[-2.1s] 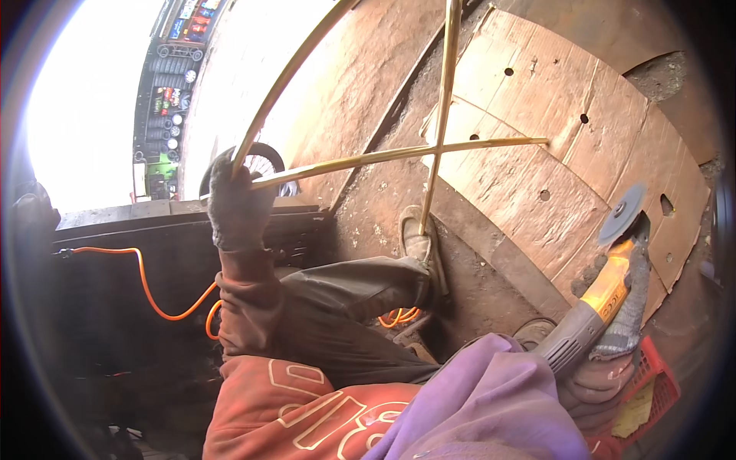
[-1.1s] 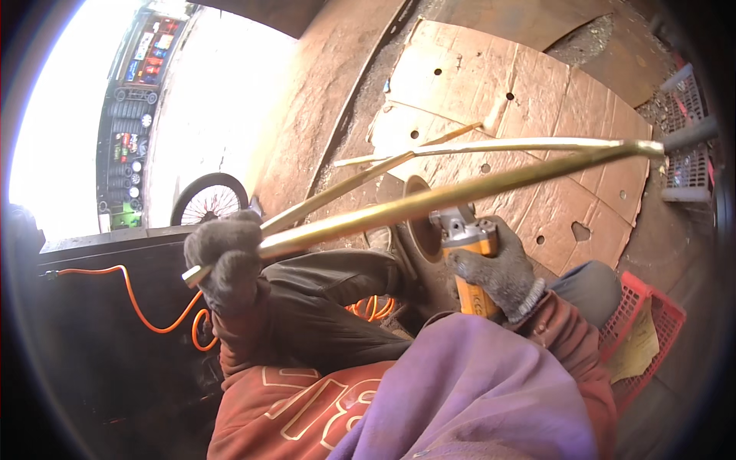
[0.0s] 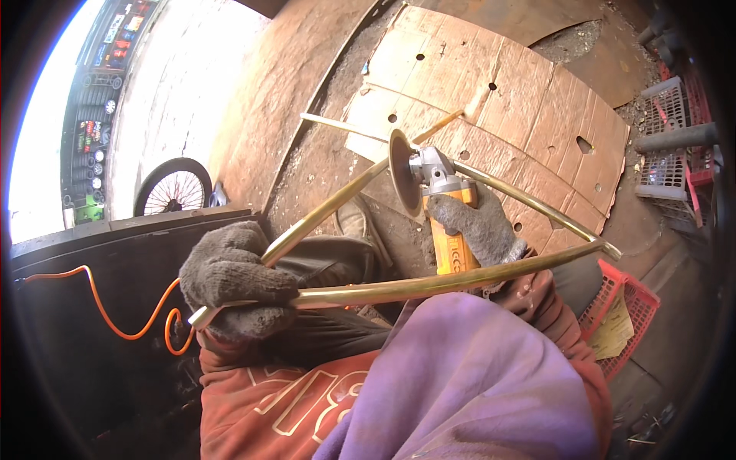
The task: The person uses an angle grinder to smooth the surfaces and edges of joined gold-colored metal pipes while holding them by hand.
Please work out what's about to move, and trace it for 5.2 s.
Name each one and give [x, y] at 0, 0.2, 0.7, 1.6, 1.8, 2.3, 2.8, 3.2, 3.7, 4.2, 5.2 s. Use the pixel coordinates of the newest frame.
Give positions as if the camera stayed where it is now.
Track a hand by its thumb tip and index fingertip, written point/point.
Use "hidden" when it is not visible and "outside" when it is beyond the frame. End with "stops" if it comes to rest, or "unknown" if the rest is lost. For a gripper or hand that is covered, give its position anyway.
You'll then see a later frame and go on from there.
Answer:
gold metal pipe frame: [368, 224] [371, 227] [409, 203] [385, 108] [363, 100] [353, 97] [338, 99] [325, 107] [313, 99] [307, 103] [363, 204]
orange and gray angle grinder: [446, 219] [443, 221] [409, 232] [398, 219] [404, 213] [389, 216] [401, 211] [397, 210] [366, 216] [382, 215] [403, 221]
left hand: [300, 319]/[284, 286] [297, 320]/[279, 287] [242, 267]/[236, 242] [226, 207]/[210, 216] [223, 202]/[209, 205] [195, 199]/[194, 180] [202, 198]/[197, 203] [210, 200]/[193, 181] [198, 207]/[184, 188] [200, 191]/[182, 169] [185, 226]/[201, 232]
right hand: [433, 202]/[430, 190] [424, 210]/[425, 200] [394, 229]/[407, 202] [378, 214]/[399, 189] [388, 205]/[406, 188] [371, 223]/[395, 192] [385, 200]/[404, 182] [377, 202]/[398, 182] [342, 228]/[368, 186] [360, 217]/[382, 186] [383, 234]/[387, 198]

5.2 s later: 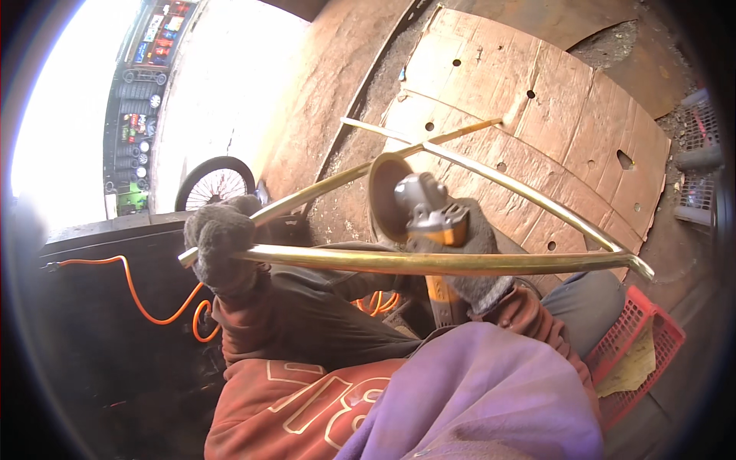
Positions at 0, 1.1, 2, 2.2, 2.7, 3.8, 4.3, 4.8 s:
gold metal pipe frame: [391, 219] [430, 135] [455, 29] [441, 63] [365, 142] [271, 264] [278, 261] [274, 247]
orange and gray angle grinder: [435, 236] [425, 231] [668, 376] [669, 383] [599, 357] [494, 189] [483, 193] [455, 216]
left hand: [216, 230]/[233, 235] [251, 204]/[231, 199] outside outside unknown
right hand: [413, 248]/[420, 211] [404, 226]/[430, 201] unknown

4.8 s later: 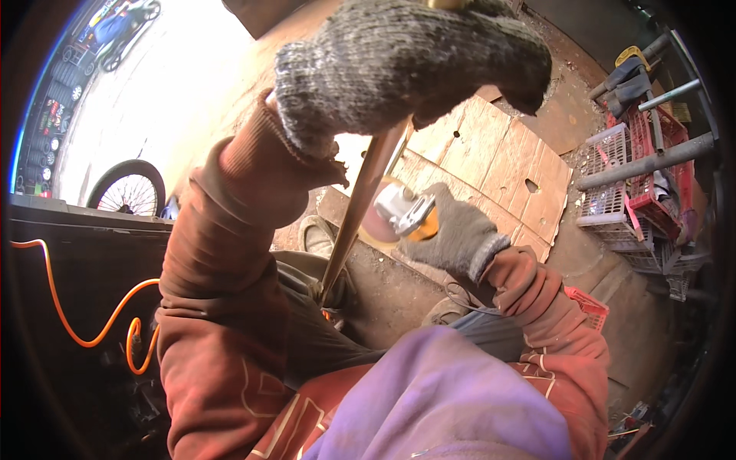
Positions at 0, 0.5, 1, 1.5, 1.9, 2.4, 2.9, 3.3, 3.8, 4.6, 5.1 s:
gold metal pipe frame: [362, 195] [373, 183] [393, 85] [392, 139] [389, 114] [362, 110] [352, 123] [336, 122] [349, 122] [371, 110] [404, 129]
orange and gray angle grinder: [416, 221] [429, 199] [475, 237] [476, 254] [467, 263] [450, 256] [381, 232] [377, 227] [388, 226] [387, 231] [378, 236]
left hand: [520, 96]/[535, 83] [482, 60]/[483, 75] [374, 57]/[363, 55] [386, 70]/[379, 73] outside outside/[272, 11] [225, 54]/[254, 40] [219, 80]/[223, 58] [241, 98]/[234, 65] [254, 122]/[225, 99] [262, 141]/[236, 115]
right hand: [413, 240]/[436, 194] [415, 223]/[443, 184] [476, 208]/[474, 206] [477, 230]/[473, 219] [466, 243]/[463, 230] [442, 242]/[440, 227] [371, 218]/[380, 201] [364, 220]/[378, 199] [373, 212]/[379, 200] [372, 221]/[382, 206] [366, 235]/[381, 212]

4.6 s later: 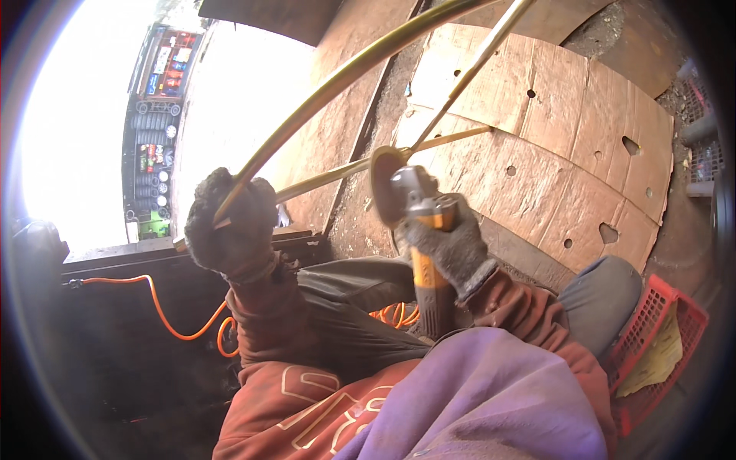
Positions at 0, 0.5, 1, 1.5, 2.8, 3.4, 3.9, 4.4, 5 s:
gold metal pipe frame: [362, 121] [404, 129] [403, 129] [394, 125] [365, 209] [339, 179] [355, 216] [363, 215] [352, 209]
orange and gray angle grinder: [425, 236] [407, 246] [426, 237] [441, 240] [489, 265] [551, 277] [425, 288] [418, 290] [445, 272]
left hand: [253, 182]/[216, 184] [257, 200]/[227, 193] [246, 205]/[231, 193] [262, 172]/[228, 165] [234, 165]/[235, 156] [217, 104]/[229, 82] [239, 243]/[232, 221] [240, 270]/[232, 234] [233, 233]/[229, 207]
right hand: [402, 230]/[422, 208] [392, 247]/[412, 218] [403, 230]/[421, 209] [427, 232]/[439, 215] [477, 221]/[470, 208] [543, 237]/[535, 215] [429, 243]/[417, 242] [417, 255]/[411, 240] [446, 225]/[435, 218]

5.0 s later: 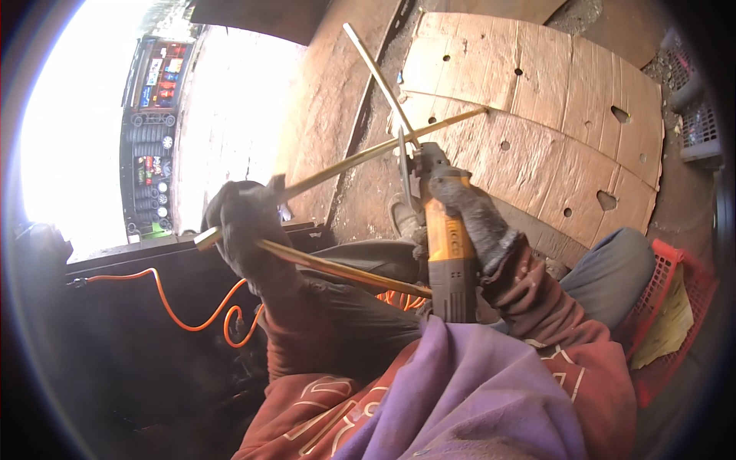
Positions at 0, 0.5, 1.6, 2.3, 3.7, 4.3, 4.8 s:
gold metal pipe frame: [351, 178] [331, 112] [348, 112] [345, 136] [347, 139] [343, 147] [336, 151]
orange and gray angle grinder: [446, 236] [466, 203] [388, 201] [395, 204] [392, 205] [389, 225] [398, 219]
left hand: [236, 207]/[231, 184] [215, 62]/[227, 56] [219, 99]/[220, 83] [211, 135]/[222, 121] [223, 147]/[221, 135] [215, 155]/[222, 142] [218, 160]/[226, 145]
right hand: [443, 187]/[432, 185] [453, 166]/[456, 157] [386, 178]/[386, 172] [409, 170]/[397, 163] [401, 181]/[390, 175] [387, 192]/[384, 183] [391, 188]/[393, 180]

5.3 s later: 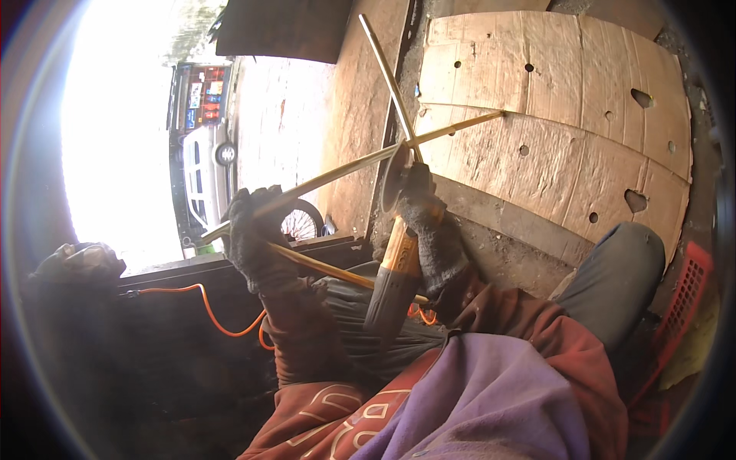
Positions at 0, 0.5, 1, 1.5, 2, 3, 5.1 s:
gold metal pipe frame: [345, 182] [346, 181] [341, 190] [326, 143] [334, 158] [350, 163] [351, 153]
orange and gray angle grinder: [399, 242] [394, 247] [392, 254] [405, 233] [411, 231] [417, 226] [437, 226]
left hand: [239, 202]/[248, 189] [237, 203]/[246, 191] [244, 209]/[250, 196] [212, 120]/[226, 107] [230, 165]/[241, 150] [238, 192]/[248, 175] [250, 177]/[260, 175]
right hand: [409, 209]/[404, 199] [407, 212]/[398, 205] [382, 226]/[381, 214] [391, 213]/[400, 194] [397, 208]/[408, 192] [401, 213]/[418, 198] [429, 201]/[441, 184]

